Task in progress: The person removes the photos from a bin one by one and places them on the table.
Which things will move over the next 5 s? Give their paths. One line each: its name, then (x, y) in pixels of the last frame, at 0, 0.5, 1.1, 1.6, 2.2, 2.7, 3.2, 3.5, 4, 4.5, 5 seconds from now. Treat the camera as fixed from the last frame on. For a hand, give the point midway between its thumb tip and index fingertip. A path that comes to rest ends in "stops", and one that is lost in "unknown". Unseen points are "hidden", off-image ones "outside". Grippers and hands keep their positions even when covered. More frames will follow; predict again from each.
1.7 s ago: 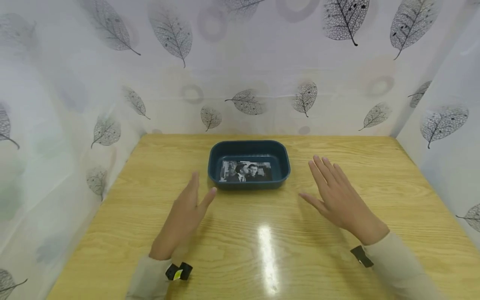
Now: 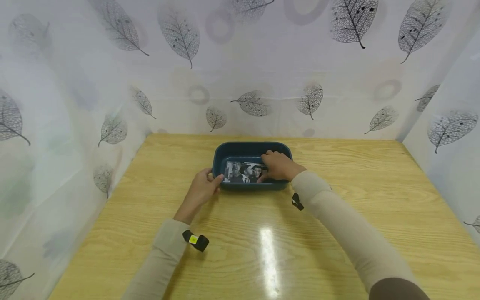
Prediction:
black-and-white photo of two men: (250, 173) (249, 173) (249, 172) (252, 170) (261, 163) (290, 148) (319, 153) (322, 158) (316, 168) (316, 171) (317, 173)
right hand: (260, 172) (263, 174) (263, 167) (266, 158) (272, 145) (303, 133) (332, 139) (334, 144) (326, 156) (325, 160) (325, 163)

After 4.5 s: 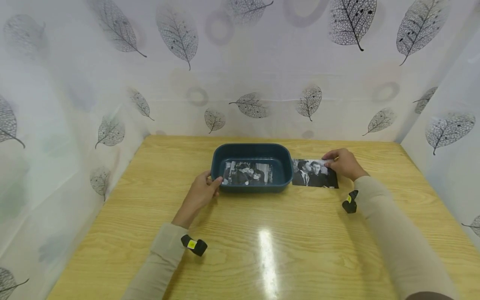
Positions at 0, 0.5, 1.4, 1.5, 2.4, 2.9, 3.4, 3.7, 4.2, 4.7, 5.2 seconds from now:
black-and-white photo of a couple: (248, 174) (248, 174) (248, 174) (248, 174) (248, 174) (248, 174) (248, 173) (248, 172) (250, 171) (253, 168) (266, 158)
right hand: (324, 162) (324, 164) (320, 145) (316, 141) (266, 152) (261, 172) (261, 173) (261, 170) (262, 162) (265, 156) (278, 141)

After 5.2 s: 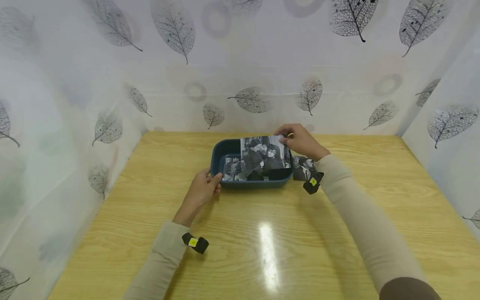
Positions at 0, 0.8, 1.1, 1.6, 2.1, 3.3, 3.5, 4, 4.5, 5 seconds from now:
black-and-white photo of a couple: (265, 154) (329, 147) (354, 151) (375, 165) (375, 172) (371, 174) (364, 175) stops
right hand: (278, 137) (338, 131) (362, 135) (381, 148) (378, 157) (377, 160) (373, 149) (344, 128) (302, 126) (268, 149)

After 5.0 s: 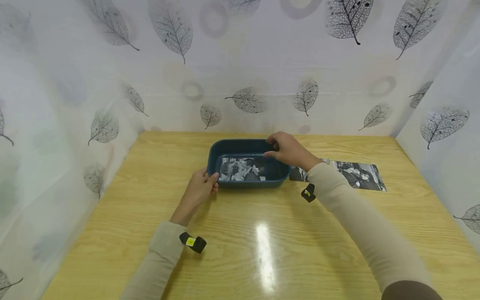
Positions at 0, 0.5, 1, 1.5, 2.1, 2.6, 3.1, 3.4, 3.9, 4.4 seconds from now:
black-and-white group photo: (243, 169) (243, 169) (243, 169) (242, 167) (245, 165) (251, 154) (281, 146) (304, 155) (322, 184) (318, 199)
right hand: (265, 149) (255, 163) (256, 166) (257, 163) (259, 155) (266, 143) (298, 136) (324, 145) (339, 173) (334, 188)

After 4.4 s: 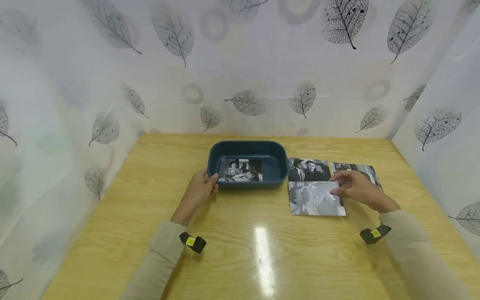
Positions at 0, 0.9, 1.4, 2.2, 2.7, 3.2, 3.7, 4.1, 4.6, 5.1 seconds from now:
black-and-white group photo: (317, 198) (316, 202) (316, 202) (306, 202) stops
right hand: (331, 188) (329, 193) (329, 193) (310, 153) (272, 149) (254, 165) (254, 166) (254, 166) (256, 160) (259, 152)

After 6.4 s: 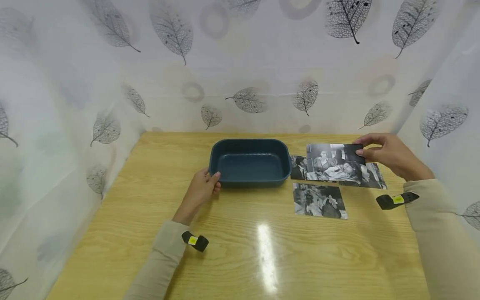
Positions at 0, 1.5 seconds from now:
black-and-white photo of seated people: (336, 163) (375, 207)
right hand: (355, 148) (388, 195)

